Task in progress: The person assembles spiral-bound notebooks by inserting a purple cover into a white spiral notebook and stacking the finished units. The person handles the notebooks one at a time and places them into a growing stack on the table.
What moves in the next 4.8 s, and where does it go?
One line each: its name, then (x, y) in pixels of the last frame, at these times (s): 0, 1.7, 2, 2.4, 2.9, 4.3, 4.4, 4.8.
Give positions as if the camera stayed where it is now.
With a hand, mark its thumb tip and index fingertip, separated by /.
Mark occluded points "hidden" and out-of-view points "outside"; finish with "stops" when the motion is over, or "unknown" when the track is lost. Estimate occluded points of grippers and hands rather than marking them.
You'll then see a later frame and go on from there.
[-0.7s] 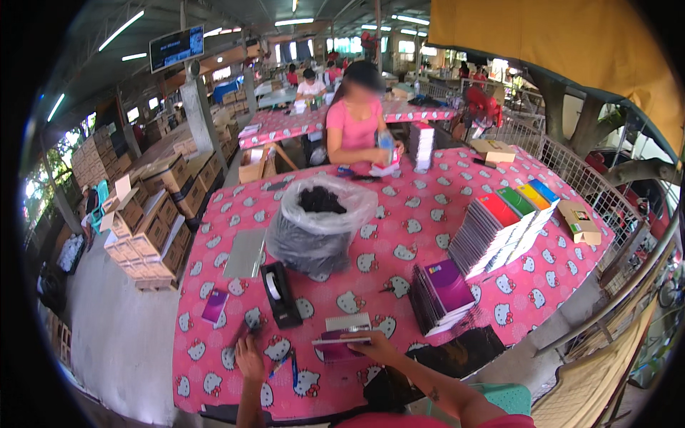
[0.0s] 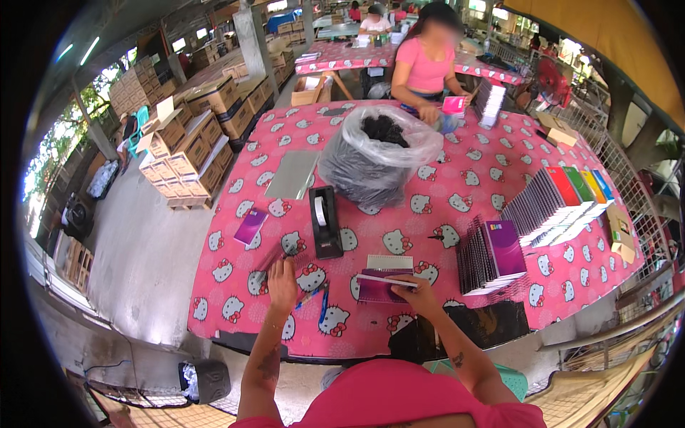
purple-covered notebook: (386, 281) (389, 282) (389, 279) (387, 281) (385, 279) (405, 267) (401, 275) (394, 273)
black spiral binding coil: hidden (341, 277) (344, 270) (334, 271) (339, 264) (386, 254) (380, 262) (377, 265)
left hand: (291, 266)/(291, 259) (345, 274)/(341, 276) (361, 280)/(359, 266) (368, 292)/(359, 265) (379, 289)/(359, 257) (414, 306)/(405, 259) (415, 304)/(408, 259) (404, 281)/(406, 267)
right hand: (393, 290)/(389, 279) (396, 291)/(392, 279) (396, 287)/(391, 276) (393, 289)/(389, 277) (391, 284)/(389, 270) (403, 276)/(400, 266) (401, 281)/(396, 271) (394, 284)/(392, 270)

